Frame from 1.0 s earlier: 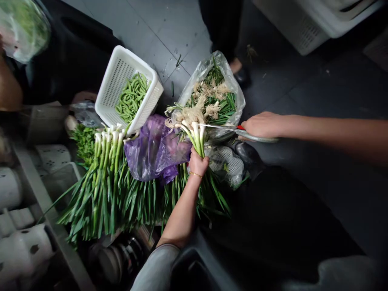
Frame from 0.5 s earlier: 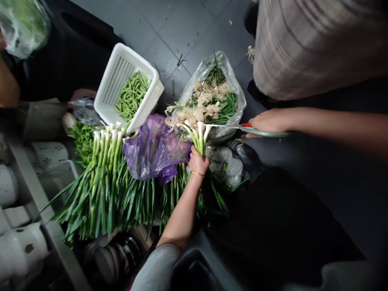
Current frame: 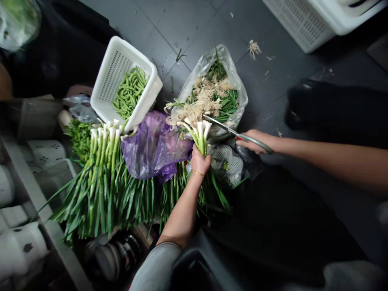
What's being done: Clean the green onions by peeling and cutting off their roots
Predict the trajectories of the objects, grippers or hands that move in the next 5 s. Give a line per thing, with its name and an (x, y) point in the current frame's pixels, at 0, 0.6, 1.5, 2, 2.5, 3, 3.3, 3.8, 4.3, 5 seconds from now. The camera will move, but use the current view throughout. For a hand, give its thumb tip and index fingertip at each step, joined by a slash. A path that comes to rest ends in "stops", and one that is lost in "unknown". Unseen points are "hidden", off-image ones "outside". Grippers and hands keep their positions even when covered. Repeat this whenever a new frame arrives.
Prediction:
bunch of green onions: (202, 150) (201, 156) (204, 162) (208, 168) (206, 165) (202, 158) (201, 157) (202, 160) (201, 166) (203, 166)
scissors with red and grey handles: (239, 136) (251, 124) (254, 136) (257, 136) (252, 128) (257, 132) (252, 131) (251, 122) (252, 128) (246, 123)
left hand: (208, 156)/(198, 144) (209, 163)/(207, 155) (212, 170)/(212, 166) (213, 176)/(216, 170) (211, 172)/(214, 167) (208, 164)/(208, 160) (208, 163)/(207, 158) (208, 168)/(209, 162) (206, 175)/(208, 168) (207, 175)/(211, 171)
right hand: (237, 141)/(246, 146) (252, 134)/(260, 129) (259, 140)/(262, 142) (263, 142)/(267, 139) (246, 141)/(255, 145) (259, 143)/(269, 141) (253, 139)/(263, 140) (252, 135)/(259, 129) (253, 140)/(268, 139) unknown

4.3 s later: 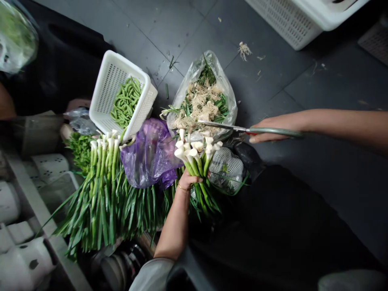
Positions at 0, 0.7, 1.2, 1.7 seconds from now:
bunch of green onions: (198, 172) (200, 172) (201, 172) (172, 156)
scissors with red and grey handles: (245, 130) (239, 126) (234, 124) (188, 152)
left hand: (203, 181)/(205, 174) (204, 181)/(208, 176) (208, 183)/(210, 176) (171, 148)/(171, 142)

